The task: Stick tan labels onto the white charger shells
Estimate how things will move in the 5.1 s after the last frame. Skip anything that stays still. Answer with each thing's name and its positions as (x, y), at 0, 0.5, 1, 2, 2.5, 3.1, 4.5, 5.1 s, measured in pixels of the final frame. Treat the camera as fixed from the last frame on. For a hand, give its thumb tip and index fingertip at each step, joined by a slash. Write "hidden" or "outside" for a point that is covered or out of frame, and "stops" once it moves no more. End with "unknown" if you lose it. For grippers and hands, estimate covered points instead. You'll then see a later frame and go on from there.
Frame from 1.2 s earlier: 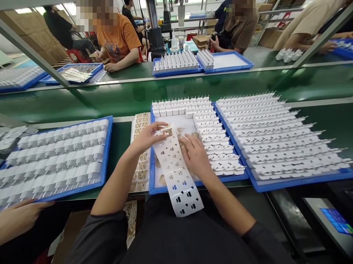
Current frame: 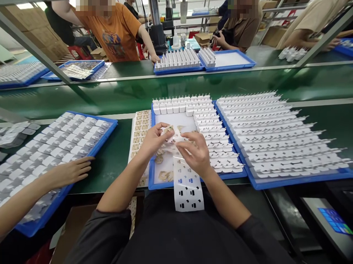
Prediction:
white label backing strip: (185, 172) (184, 160) (176, 152) stops
white charger shell: hidden hidden (213, 163) (183, 168) (184, 171) (184, 170) (186, 167) (178, 165)
tan label: (172, 143) (238, 182) (225, 184) (185, 188) (188, 170) (188, 170) (190, 165) (182, 163)
left hand: (174, 130)/(170, 128) (209, 162)/(207, 152) (215, 173)/(218, 167) (185, 177)/(184, 158) (189, 177)/(190, 161) (190, 175)/(190, 161) (193, 168)/(190, 160) (184, 166)/(178, 157)
right hand: (181, 147)/(177, 147) (246, 187)/(248, 185) (232, 187)/(231, 185) (192, 180)/(192, 180) (194, 166)/(194, 165) (193, 166)/(193, 164) (192, 159)/(189, 158) (182, 165)/(182, 154)

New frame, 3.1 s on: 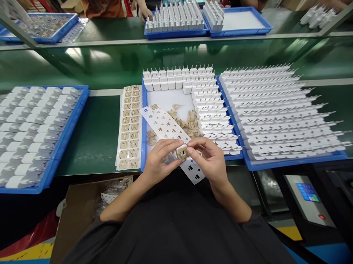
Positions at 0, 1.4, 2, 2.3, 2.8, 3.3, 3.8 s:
white charger shell: (179, 153) (180, 150) (171, 147) (174, 148) (173, 149) (167, 141) (113, 138)
tan label: (183, 153) (185, 148) (176, 145) (177, 149) (177, 149) (188, 154) hidden
left hand: (184, 158)/(185, 143) (188, 151)/(186, 142) (178, 148)/(172, 139) (181, 149)/(176, 144) (180, 150)/(174, 145) (176, 147)/(168, 134) (120, 140)/(112, 133)
right hand: (188, 149)/(189, 147) (188, 141)/(185, 139) (176, 148)/(176, 135) (179, 145)/(179, 140) (180, 146)/(176, 140) (190, 142)/(188, 141) (186, 139)/(182, 136)

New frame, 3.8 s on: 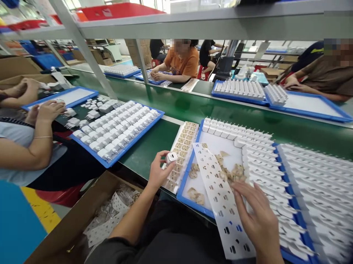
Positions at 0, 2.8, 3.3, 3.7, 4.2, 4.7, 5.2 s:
white label backing strip: (220, 197) hidden hidden (217, 184) stops
white charger shell: (171, 158) (101, 144) (104, 143) hidden hidden hidden hidden
left hand: (173, 162)/(169, 153) (119, 146)/(107, 135) (121, 141)/(107, 135) (136, 141)/(130, 136) (201, 154)/(202, 145) (207, 153)/(203, 146) (206, 147)/(206, 144)

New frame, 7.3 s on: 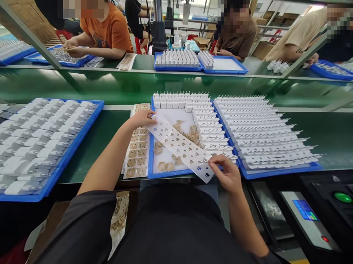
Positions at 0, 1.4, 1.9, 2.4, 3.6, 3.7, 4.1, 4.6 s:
white label backing strip: (179, 145) hidden (76, 247) hidden hidden hidden hidden hidden
white charger shell: hidden hidden hidden hidden (187, 152) (183, 151) (181, 154) (180, 154)
tan label: (206, 161) (187, 178) (189, 177) (201, 193) (193, 165) (187, 163) (190, 154) (184, 154)
right hand: (212, 165)/(211, 164) (194, 179)/(194, 175) (194, 179)/(194, 177) (206, 193)/(206, 194) (196, 159)/(196, 160) (192, 158)/(192, 160) (196, 154)/(194, 156) (190, 152)/(189, 151)

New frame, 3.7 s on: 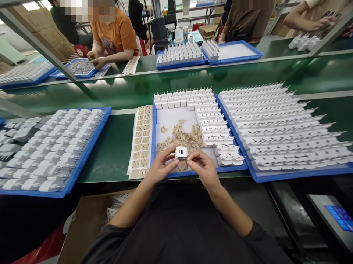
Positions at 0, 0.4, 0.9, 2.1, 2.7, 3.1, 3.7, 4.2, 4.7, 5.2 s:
white charger shell: (181, 153) (179, 156) (179, 156) (178, 156) (177, 155) (177, 154) (176, 158) (175, 154) (176, 154) (171, 148)
tan label: (183, 166) (187, 157) (182, 156) (180, 156) (179, 155) (177, 155) (178, 159) (176, 155) (177, 156) (185, 143)
left hand: (179, 161)/(181, 147) (181, 163)/(180, 149) (182, 162)/(181, 149) (182, 163)/(181, 150) (181, 161)/(179, 150) (177, 160)/(175, 151) (179, 162)/(177, 155) (178, 162)/(174, 152) (178, 161)/(175, 151) (173, 153)/(169, 143)
right hand: (188, 161)/(189, 162) (193, 156)/(192, 158) (188, 153)/(188, 153) (185, 153)/(186, 152) (185, 152)/(185, 149) (175, 160)/(177, 148) (179, 154)/(179, 151) (180, 152)/(176, 147) (180, 149)/(179, 150) (189, 146)/(185, 142)

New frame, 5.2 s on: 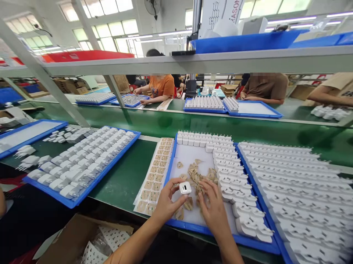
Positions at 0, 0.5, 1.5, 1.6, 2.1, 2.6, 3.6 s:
white charger shell: (185, 188) (147, 177) (83, 156) (82, 157) hidden hidden hidden
sheet of tan labels: (156, 175) (156, 175) (156, 175) (156, 175) (156, 175) (154, 173) (188, 182)
left hand: (186, 195)/(184, 182) (151, 181)/(148, 171) (94, 156)/(87, 152) (94, 157)/(88, 155) (118, 153)/(110, 148) (154, 167)/(149, 161) (184, 192)/(185, 179)
right hand: (204, 192)/(200, 186) (198, 200)/(194, 194) (195, 202)/(191, 195) (194, 202)/(191, 196) (194, 200)/(189, 199) (193, 201)/(188, 201) (200, 200)/(200, 191)

